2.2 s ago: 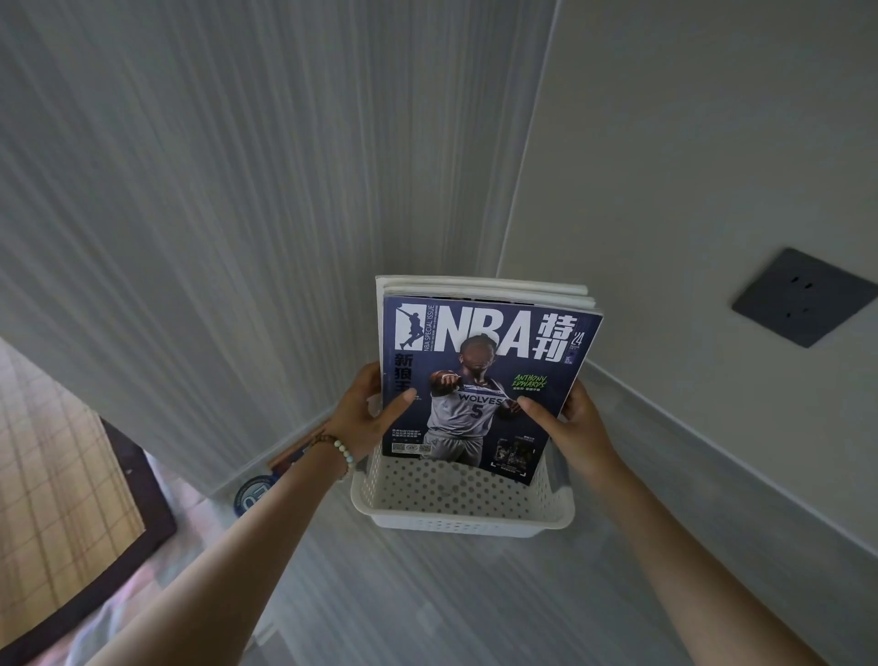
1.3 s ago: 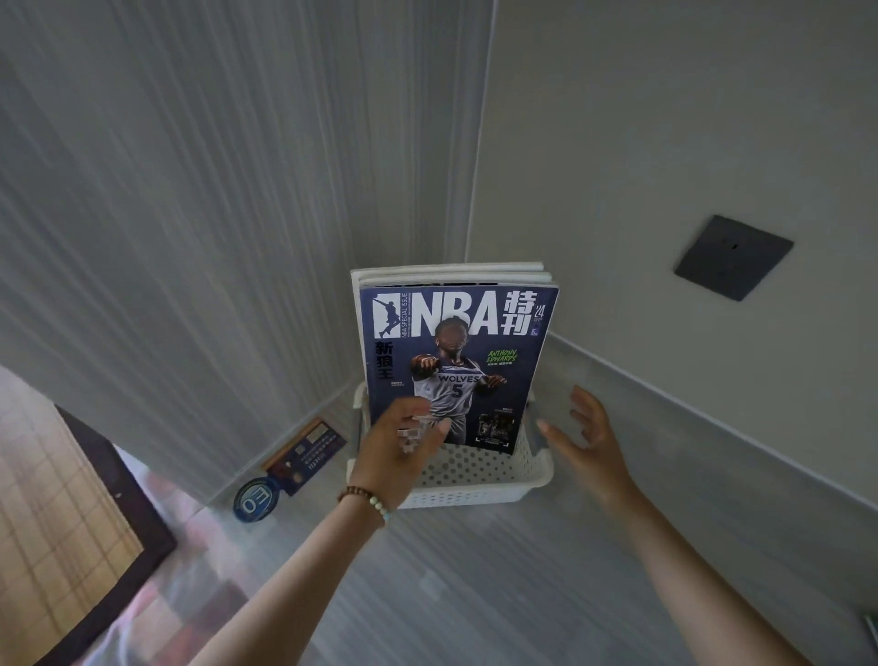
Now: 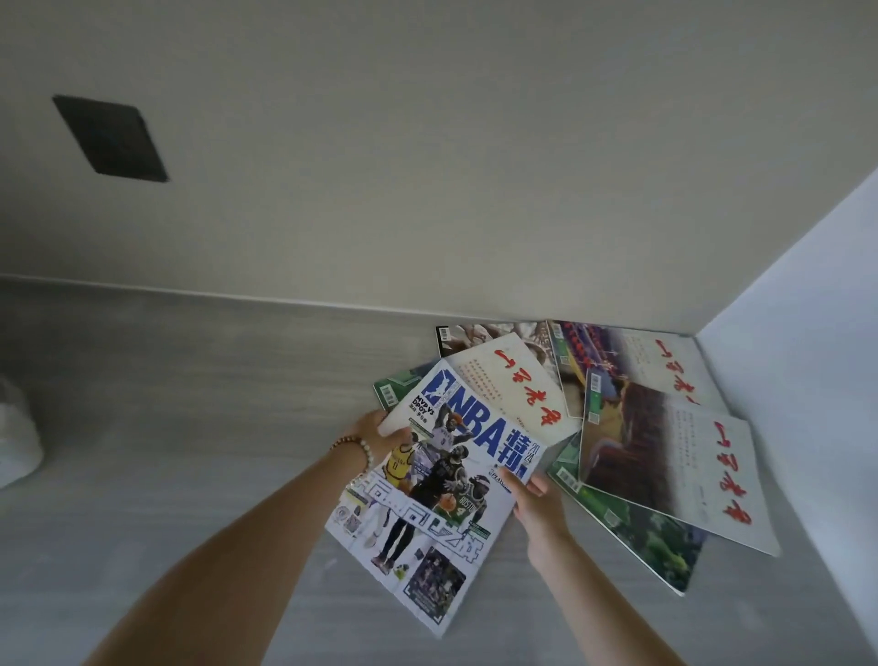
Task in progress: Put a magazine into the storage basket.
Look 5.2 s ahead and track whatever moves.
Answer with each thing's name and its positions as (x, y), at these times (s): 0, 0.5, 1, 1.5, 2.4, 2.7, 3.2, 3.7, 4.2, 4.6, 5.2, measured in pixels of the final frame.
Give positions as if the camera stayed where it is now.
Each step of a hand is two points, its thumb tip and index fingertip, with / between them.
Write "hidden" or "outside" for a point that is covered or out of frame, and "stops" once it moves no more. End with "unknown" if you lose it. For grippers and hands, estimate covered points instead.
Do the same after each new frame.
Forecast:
white NBA magazine: (436, 492) (363, 385) outside outside outside stops
magazine with brown forest cover: (669, 460) (669, 460) (669, 460) (669, 460) (669, 460) (669, 460) (669, 460) (648, 449) (586, 475) (545, 420) outside
left hand: (410, 428)/(397, 428) (268, 353)/(282, 365) outside outside outside outside (414, 386)/(398, 369) (527, 431)/(499, 399) (548, 440)/(525, 415) (505, 386)/(509, 376) outside
right hand: (496, 468)/(507, 463) (401, 393)/(404, 379) outside outside outside (129, 377)/(167, 341) (530, 430)/(552, 410) (583, 498)/(592, 467) (609, 502)/(612, 485) (592, 424)/(597, 415) (41, 233)/(34, 209)

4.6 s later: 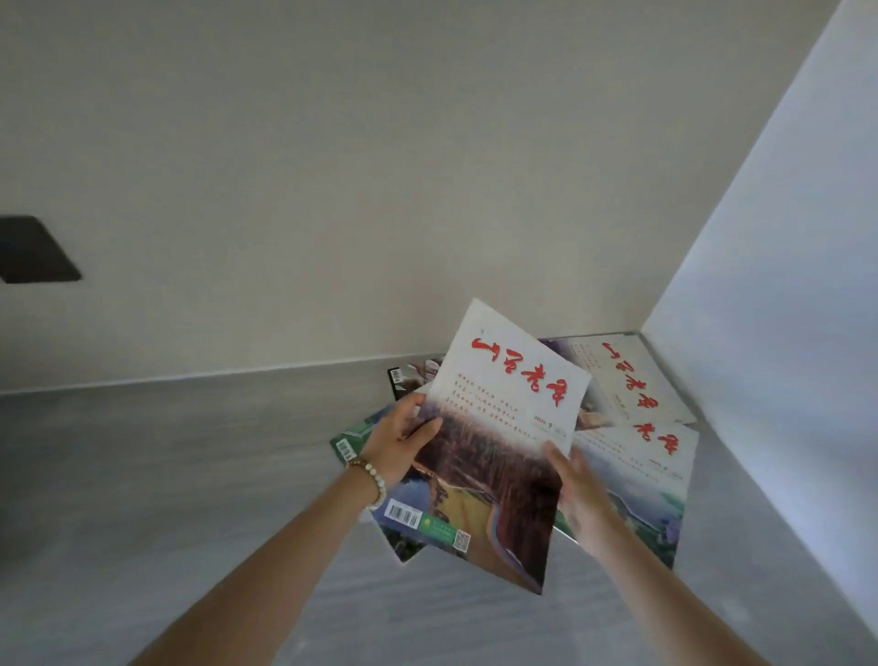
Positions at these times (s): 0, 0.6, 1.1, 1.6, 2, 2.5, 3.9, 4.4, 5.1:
magazine with brown forest cover: (487, 446) outside outside outside outside outside stops
magazine with green landscape cover: (368, 446) (368, 446) (368, 446) (368, 446) (368, 446) (368, 446) (423, 473) (139, 417) outside
left hand: (440, 421)/(442, 410) outside outside outside outside outside (378, 426)/(378, 434) outside outside
right hand: (536, 440)/(544, 429) outside outside outside outside (20, 494)/(41, 466) (453, 451)/(476, 425) (169, 395)/(179, 382) outside

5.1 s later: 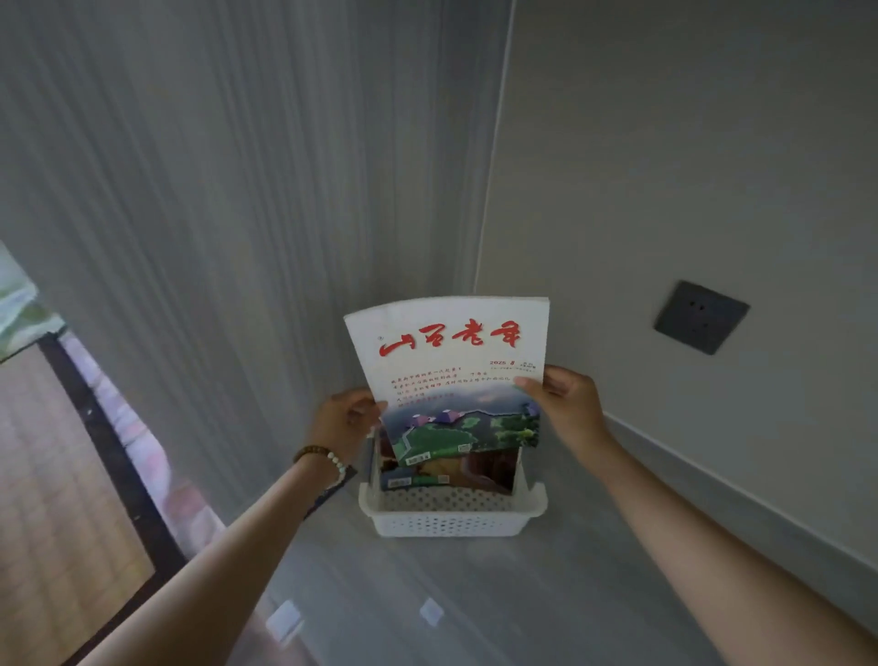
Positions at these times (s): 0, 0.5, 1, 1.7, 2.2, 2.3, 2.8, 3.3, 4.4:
magazine with green landscape cover: (456, 382) (457, 412) (455, 413) (425, 404) stops
left hand: (382, 406)/(386, 403) (378, 418)/(381, 417) (374, 435)/(366, 434) (510, 482)/(514, 492) (619, 525)/(613, 514) (661, 544)/(654, 533) outside outside outside
right hand: (521, 380)/(519, 371) (509, 413)/(510, 402) (517, 435)/(528, 426) (625, 517)/(642, 500) (771, 618)/(788, 600) (812, 646)/(832, 627) outside outside outside

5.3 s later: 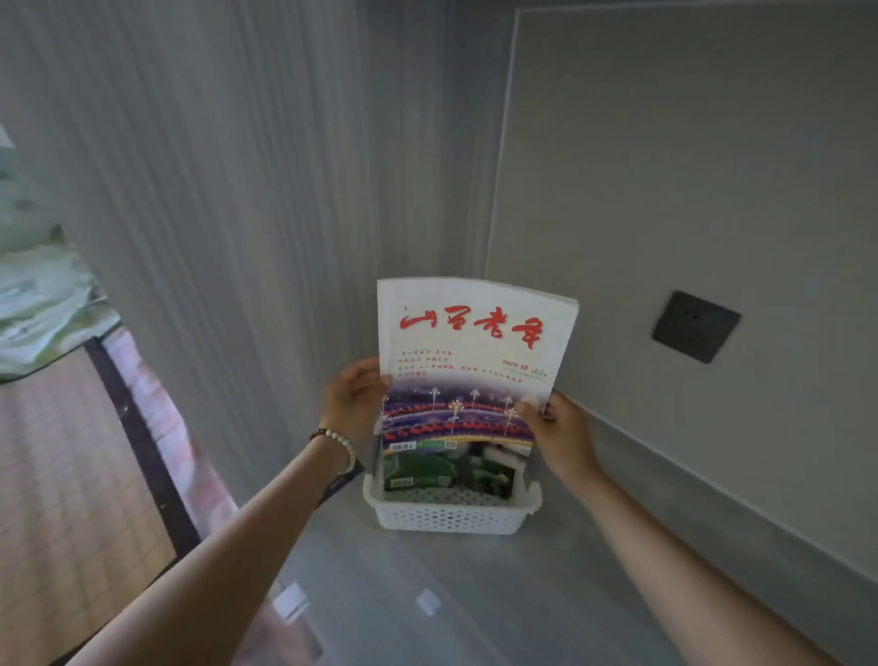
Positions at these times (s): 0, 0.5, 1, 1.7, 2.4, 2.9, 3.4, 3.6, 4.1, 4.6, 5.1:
magazine with purple cover and red flags: (466, 373) (461, 424) (457, 416) stops
magazine with green landscape cover: outside outside outside outside outside outside outside outside (833, 516) (467, 377) (461, 402)
left hand: (385, 384)/(388, 371) (385, 428)/(387, 418) (385, 440)/(370, 424) (419, 440)/(408, 423) outside outside outside outside (742, 491)/(744, 466) (395, 390)/(401, 374) (399, 415)/(404, 408)
right hand: (517, 403)/(515, 398) (502, 442)/(504, 440) (503, 472)/(523, 445) (526, 473)/(553, 454) outside outside outside outside outside (526, 379)/(527, 370) (518, 408)/(521, 400)

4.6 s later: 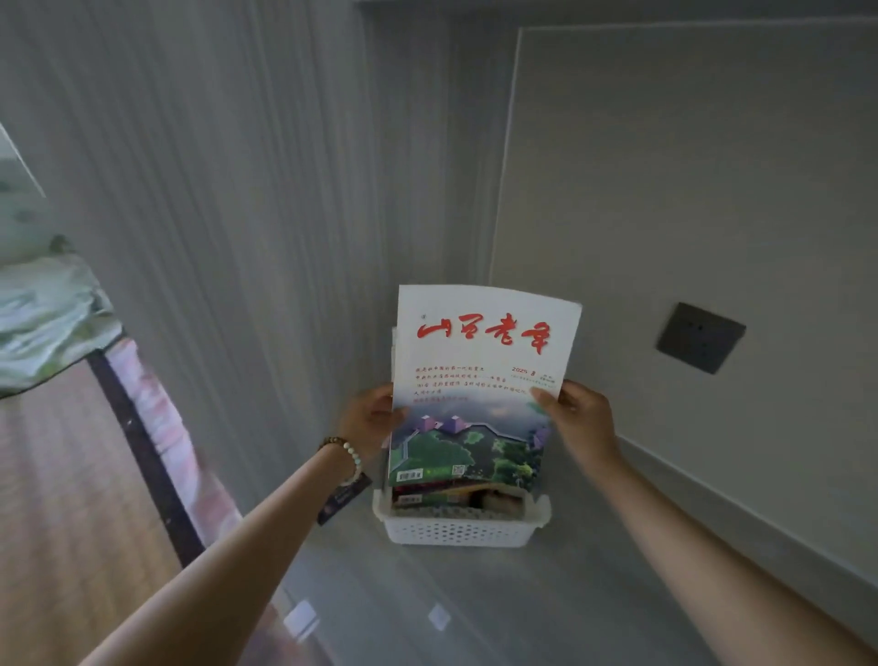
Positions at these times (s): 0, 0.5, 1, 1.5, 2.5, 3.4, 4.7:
magazine with green landscape cover: (476, 391) (475, 416) (464, 438) (466, 436) (415, 352) stops
black-bordered magazine with a woman on the cover: outside outside outside outside outside outside (490, 411)
left hand: (404, 406)/(409, 390) (408, 430)/(412, 422) (389, 451)/(386, 442) (387, 482)/(376, 450) (669, 549)/(638, 497) outside (444, 384)/(445, 394)
right hand: (535, 393)/(536, 384) (526, 421)/(529, 413) (508, 441)/(513, 434) (509, 490)/(531, 462) (796, 640)/(823, 623) outside (538, 434)/(533, 420)

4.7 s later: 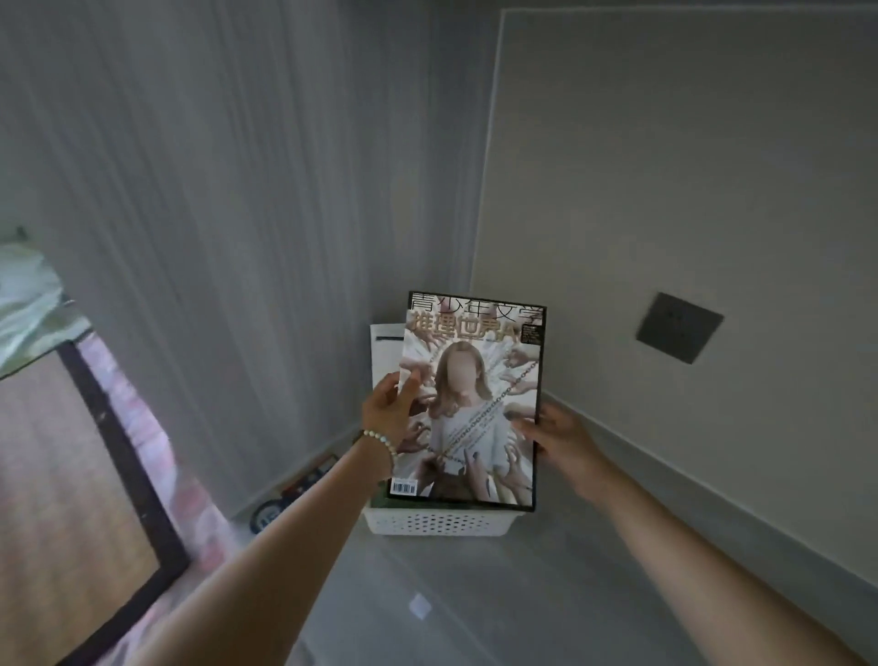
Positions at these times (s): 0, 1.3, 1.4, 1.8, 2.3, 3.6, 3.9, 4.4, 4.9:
black-bordered magazine with a woman on the cover: (469, 401) (410, 418) (410, 418) (410, 418) (410, 418) (410, 418) (410, 418) hidden hidden
magazine with brown forest cover: outside outside outside outside outside (731, 546) (518, 426) (443, 432) (443, 435)
left hand: (421, 374)/(423, 383) (681, 530)/(660, 504) (780, 585)/(749, 551) outside outside (729, 518)/(721, 509) (463, 427)/(460, 408) (384, 443)/(370, 418) (409, 402)/(390, 387)
right hand: (516, 423)/(511, 410) (801, 595)/(816, 578) outside outside outside outside (591, 450)/(586, 430) (488, 434)/(506, 412) (465, 417)/(470, 391)

